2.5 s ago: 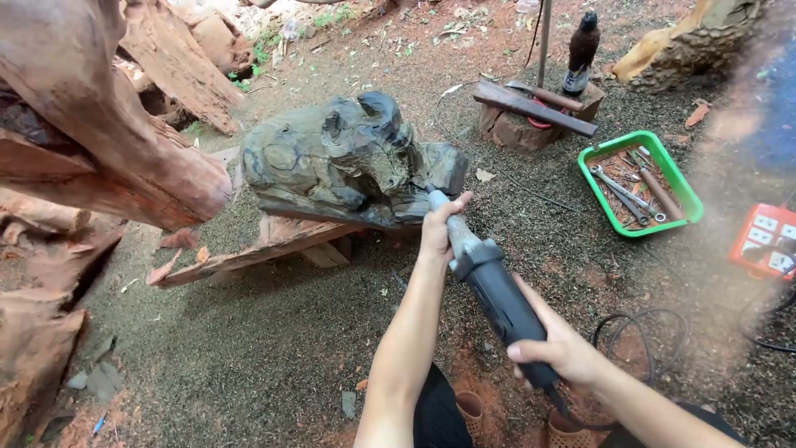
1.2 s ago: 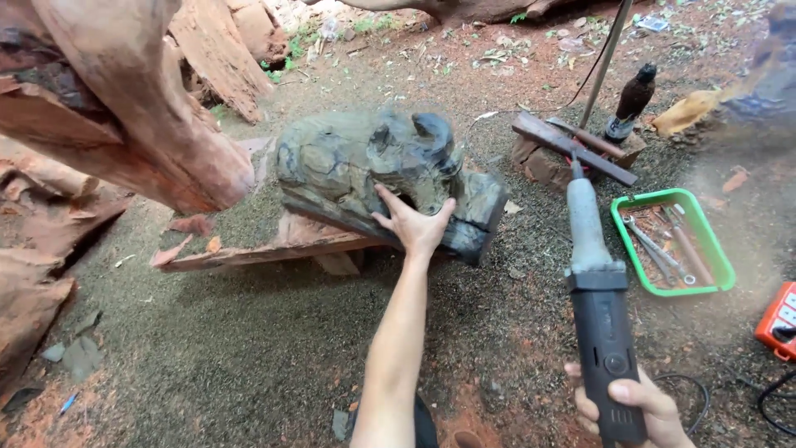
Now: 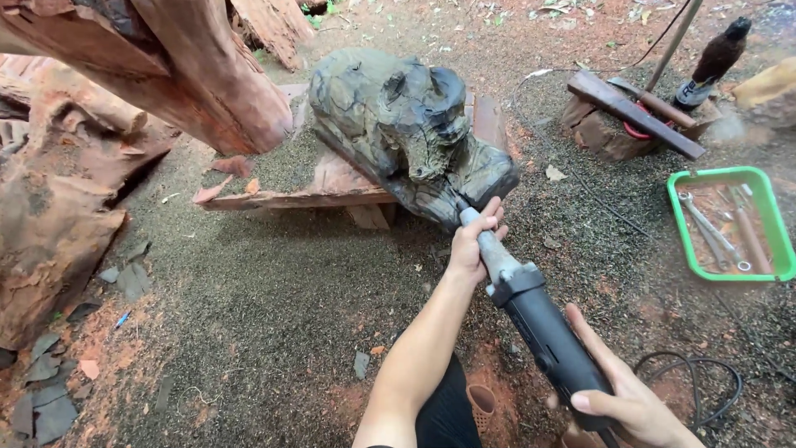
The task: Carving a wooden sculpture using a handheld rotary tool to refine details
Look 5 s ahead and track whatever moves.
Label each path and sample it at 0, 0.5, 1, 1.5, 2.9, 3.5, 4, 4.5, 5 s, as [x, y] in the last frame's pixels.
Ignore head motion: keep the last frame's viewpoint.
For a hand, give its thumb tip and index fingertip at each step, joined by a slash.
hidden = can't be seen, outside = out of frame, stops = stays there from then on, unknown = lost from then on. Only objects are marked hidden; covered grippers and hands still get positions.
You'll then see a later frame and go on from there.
black and grey rotary grinder: [527, 309] [513, 295] [512, 298] [511, 302] [525, 294] [519, 289] [518, 290] [518, 291] [523, 298]
left hand: [490, 222]/[496, 202] [476, 210]/[491, 201] [475, 212]/[487, 201] [477, 214]/[494, 203] [487, 208]/[501, 193] [481, 210]/[501, 201] [482, 211]/[498, 200] [484, 210]/[500, 198] [488, 210]/[508, 190]
right hand: [573, 400]/[563, 309] [550, 388]/[538, 302] [542, 393]/[533, 305] [539, 398]/[532, 308] [563, 380]/[549, 299] [552, 380]/[538, 295] [553, 390]/[541, 302] [547, 389]/[539, 304] [556, 404]/[549, 316]

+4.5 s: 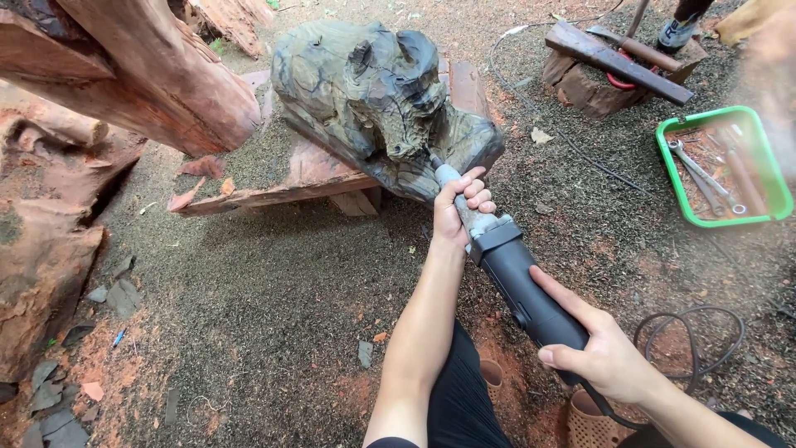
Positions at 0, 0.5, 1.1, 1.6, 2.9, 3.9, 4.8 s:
right hand: [545, 359]/[530, 272] [555, 372]/[540, 283] [553, 345]/[537, 266] [547, 350]/[537, 274] [539, 361]/[531, 290] [529, 362]/[522, 295] [524, 360]/[517, 295]

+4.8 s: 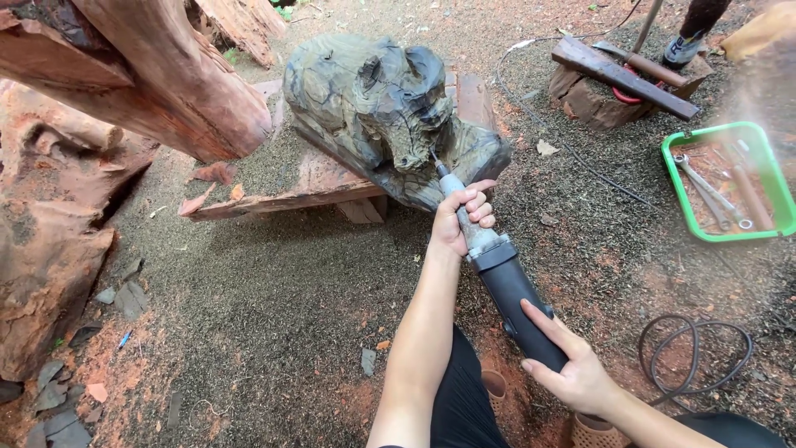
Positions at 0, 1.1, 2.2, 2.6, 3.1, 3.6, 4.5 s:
black and grey rotary grinder: [504, 276] [521, 281] [531, 264] [524, 261] [519, 265] [553, 269] [646, 254]
left hand: [471, 193]/[490, 180] [482, 211]/[486, 203] [481, 180]/[490, 162] [478, 178]/[495, 164] [478, 179]/[491, 167] [499, 179]/[519, 165] [441, 140]/[375, 127]
right hand: [528, 368]/[521, 303] [509, 406]/[474, 377] [584, 357]/[565, 276] [567, 357]/[550, 278] [558, 366]/[546, 286] [619, 375]/[598, 283] [672, 360]/[627, 286]

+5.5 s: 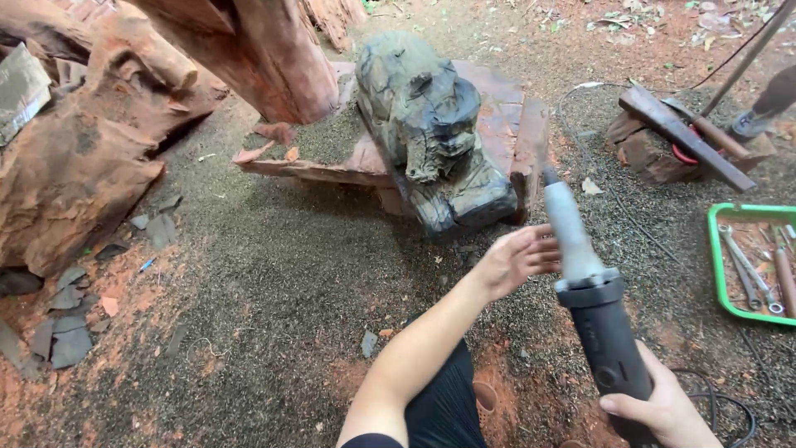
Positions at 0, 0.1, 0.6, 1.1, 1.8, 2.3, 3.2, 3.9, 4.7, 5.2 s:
black and grey rotary grinder: [597, 314] [575, 322] [564, 283] [544, 277] [548, 282] [549, 284] [553, 281] [548, 276] stops
left hand: [534, 233]/[558, 227] [543, 214]/[566, 219] [500, 213]/[503, 207] [485, 208]/[487, 211] [490, 210]/[494, 219] [488, 214]/[505, 199] [497, 204]/[511, 189] [495, 208]/[514, 195] stops
right hand: [608, 404]/[605, 346] [597, 411]/[596, 345] [621, 366]/[611, 296] [592, 358]/[585, 289] [595, 367]/[590, 299] [600, 369]/[594, 300] [595, 375]/[598, 305] [599, 365]/[591, 299] [589, 363]/[583, 297] [593, 366]/[588, 301]

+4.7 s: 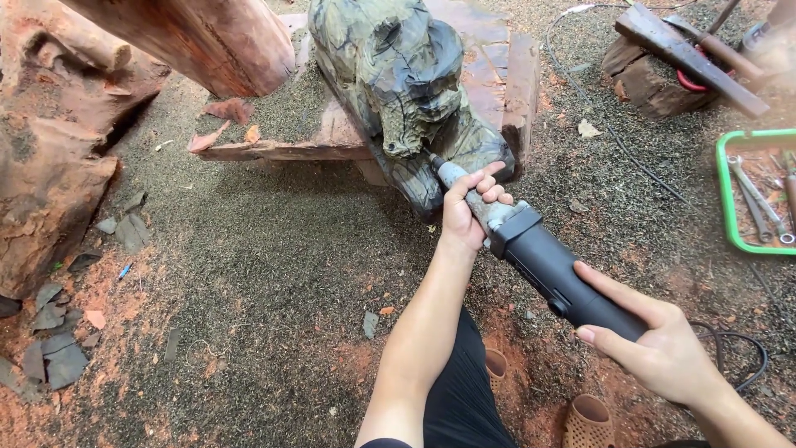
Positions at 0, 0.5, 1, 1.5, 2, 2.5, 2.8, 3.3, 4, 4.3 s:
black and grey rotary grinder: [534, 249] [534, 250] [545, 251] [536, 249] [542, 246] [546, 247] [549, 252] [521, 261] stops
left hand: [477, 174]/[497, 161] [477, 173]/[494, 160] [485, 172]/[502, 157] [479, 170]/[496, 162] [483, 171]/[496, 162] [489, 170]/[495, 167] [497, 170]/[497, 175] [486, 176]/[490, 176] [484, 184]/[493, 168] [482, 186]/[491, 169]
right hand: [586, 343]/[577, 269] [591, 345]/[582, 273] [614, 355]/[595, 270] [594, 348]/[583, 270] [605, 342]/[593, 267] [610, 344]/[600, 268] [603, 347]/[600, 269] [555, 349]/[561, 286] stops

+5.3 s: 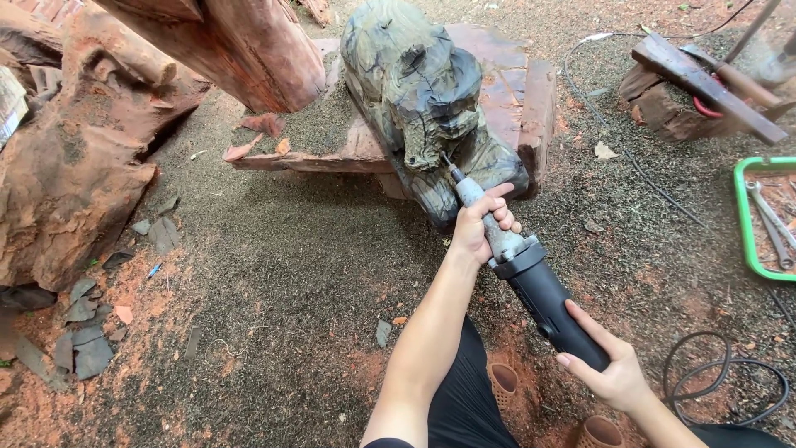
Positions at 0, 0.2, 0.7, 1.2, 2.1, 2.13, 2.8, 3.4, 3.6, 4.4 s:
black and grey rotary grinder: [531, 277] [530, 279] [530, 279] [529, 278] [528, 274] [528, 274] [528, 276] [532, 273] [546, 269] [538, 257]
left hand: [497, 201]/[509, 184] [497, 201]/[510, 185] [494, 203]/[513, 187] [497, 198]/[511, 184] [496, 196]/[508, 184] [496, 196]/[508, 184] [492, 200]/[508, 184] [497, 199]/[511, 184] [500, 198]/[510, 177] [490, 187]/[515, 179]
right hand: [562, 363]/[569, 304] [561, 364]/[567, 305] [559, 363]/[562, 309] [554, 366]/[562, 305] [558, 363]/[562, 301] [559, 362]/[562, 300] [563, 362]/[562, 299] [566, 362]/[565, 300] [596, 363]/[588, 297] [583, 349]/[576, 279]

